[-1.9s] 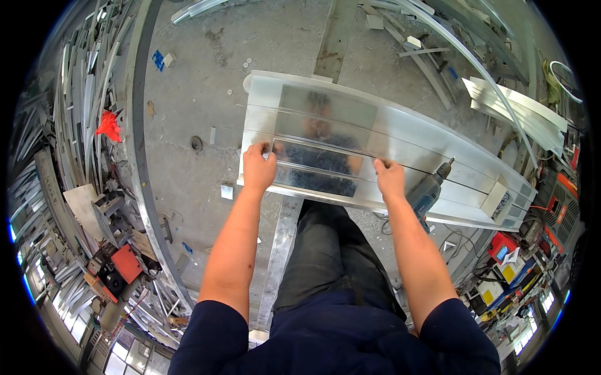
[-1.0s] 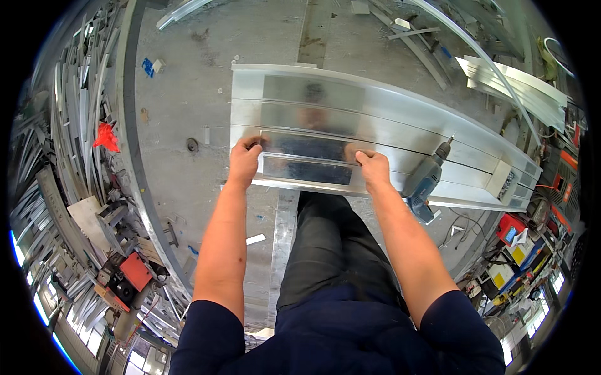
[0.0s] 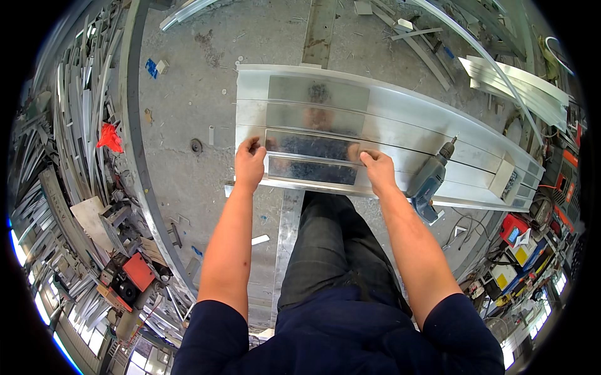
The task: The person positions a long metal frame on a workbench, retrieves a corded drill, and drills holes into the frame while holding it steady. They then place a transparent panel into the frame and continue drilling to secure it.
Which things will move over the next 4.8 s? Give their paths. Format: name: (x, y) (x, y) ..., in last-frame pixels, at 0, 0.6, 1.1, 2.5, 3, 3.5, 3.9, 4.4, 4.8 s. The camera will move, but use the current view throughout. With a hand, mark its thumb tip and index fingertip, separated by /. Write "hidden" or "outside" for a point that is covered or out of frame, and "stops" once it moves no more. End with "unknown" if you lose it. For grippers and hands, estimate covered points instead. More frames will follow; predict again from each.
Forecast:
left hand: (261, 150)/(261, 142) (268, 172)/(267, 165) (266, 169)/(266, 164) (304, 251)/(293, 251) (317, 288)/(312, 288) (245, 259)/(246, 256) (202, 253)/(202, 247) (214, 269)/(216, 270) (211, 282)/(215, 285)
right hand: (363, 154)/(362, 155) (360, 174)/(359, 173) (358, 173)/(358, 174) (399, 230)/(401, 224) (415, 216)/(416, 210) (401, 189)/(414, 173) (399, 196)/(406, 187) (402, 193)/(406, 185) (397, 197)/(409, 182)

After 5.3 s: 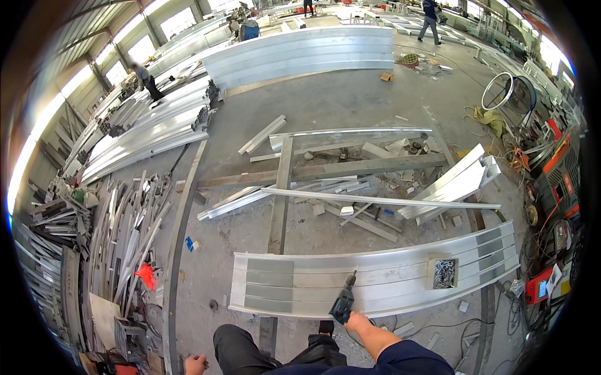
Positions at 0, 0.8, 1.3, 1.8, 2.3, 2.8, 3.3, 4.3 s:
blue-grey corded drill: (343, 301) (344, 302) (341, 304) (343, 303) (342, 301) (344, 300) (345, 293) (285, 319)
left hand: (203, 357)/(205, 362) (204, 357)/(206, 362) (203, 360)/(204, 364) (194, 366)/(198, 367) (203, 335)/(203, 340) (206, 296)/(209, 299) (184, 243)/(190, 246) (280, 316)/(279, 322)
right hand: (346, 324)/(353, 316) (345, 325)/(354, 316) (348, 324)/(353, 315) (347, 325)/(356, 313) (354, 321)/(366, 310) (344, 325)/(359, 317) (332, 309)/(355, 310) (281, 343)/(291, 325)

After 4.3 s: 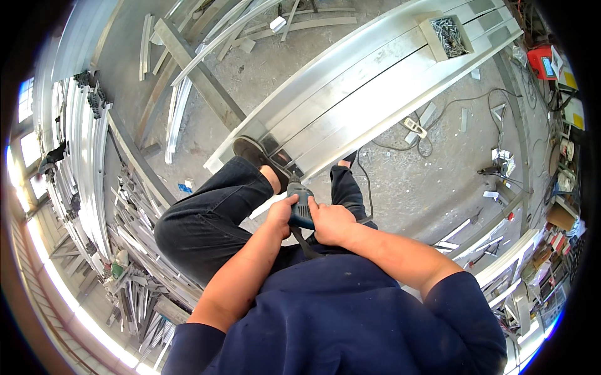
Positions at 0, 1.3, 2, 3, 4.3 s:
left hand: (296, 194)/(301, 199) (287, 190)/(288, 203) stops
right hand: (322, 228)/(315, 198) (305, 213)/(304, 193) stops

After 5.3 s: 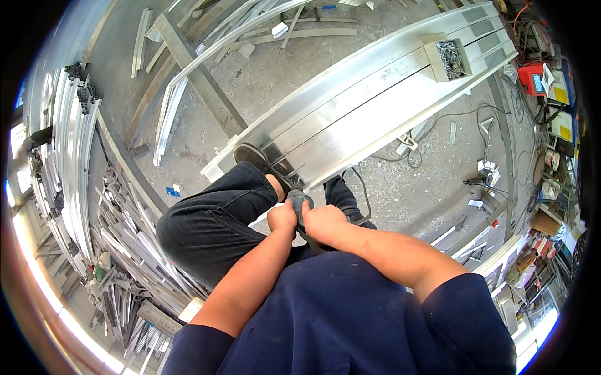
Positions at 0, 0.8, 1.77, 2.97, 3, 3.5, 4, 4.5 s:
blue-grey corded drill: (299, 203) (299, 204) (298, 202) (292, 195) (292, 194) (286, 191) stops
left hand: (290, 201)/(290, 212) (290, 198)/(289, 209) (290, 195)/(289, 206) (284, 190)/(283, 196) (283, 189)/(282, 195) (278, 186)/(278, 193) (281, 182)/(278, 193) (281, 181)/(278, 190)
right hand: (313, 226)/(310, 202) (317, 228)/(311, 201) (313, 225)/(308, 200) (307, 226)/(304, 194) (306, 226)/(304, 193) (301, 221)/(300, 189) (303, 212)/(298, 183) (299, 210)/(296, 183)

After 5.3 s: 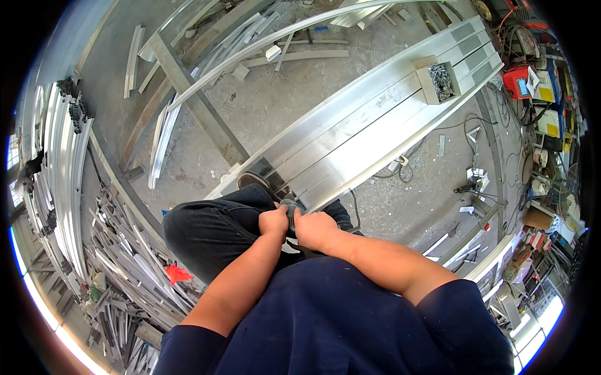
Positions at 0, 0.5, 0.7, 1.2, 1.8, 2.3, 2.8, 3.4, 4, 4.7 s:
blue-grey corded drill: (291, 212) (291, 212) (291, 212) (291, 212) (291, 214) (292, 210) (282, 213) (274, 202) (275, 198) (277, 198)
left hand: (285, 207)/(282, 211) (284, 207)/(282, 210) (285, 207)/(282, 211) (285, 207)/(282, 212) (285, 209)/(282, 217) (283, 207)/(284, 213) (270, 209)/(271, 215) (264, 197)/(266, 205) (266, 194)/(265, 203) (268, 194)/(266, 203)
right hand: (304, 232)/(301, 210) (303, 231)/(302, 211) (302, 230)/(302, 211) (302, 227)/(300, 211) (304, 232)/(301, 212) (310, 234)/(302, 210) (301, 239)/(294, 211) (295, 227)/(289, 199) stops

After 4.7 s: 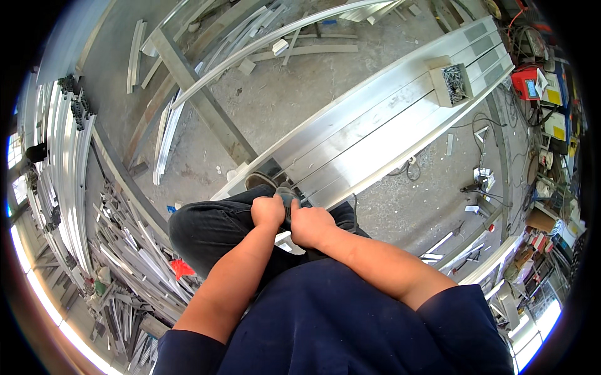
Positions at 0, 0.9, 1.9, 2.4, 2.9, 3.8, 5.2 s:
blue-grey corded drill: (286, 201) (287, 200) (285, 201) (285, 200) (286, 197) (269, 187) (268, 186)
left hand: (277, 196)/(275, 205) (277, 195)/(275, 204) (276, 195)/(273, 204) (276, 194)/(271, 204) (275, 195)/(276, 201) (258, 183)/(259, 187) (256, 181)/(252, 189)
right hand: (302, 229)/(299, 201) (304, 229)/(301, 201) (303, 227)/(299, 200) (303, 223)/(302, 203) (305, 222)/(300, 198) (286, 216)/(283, 184) unknown

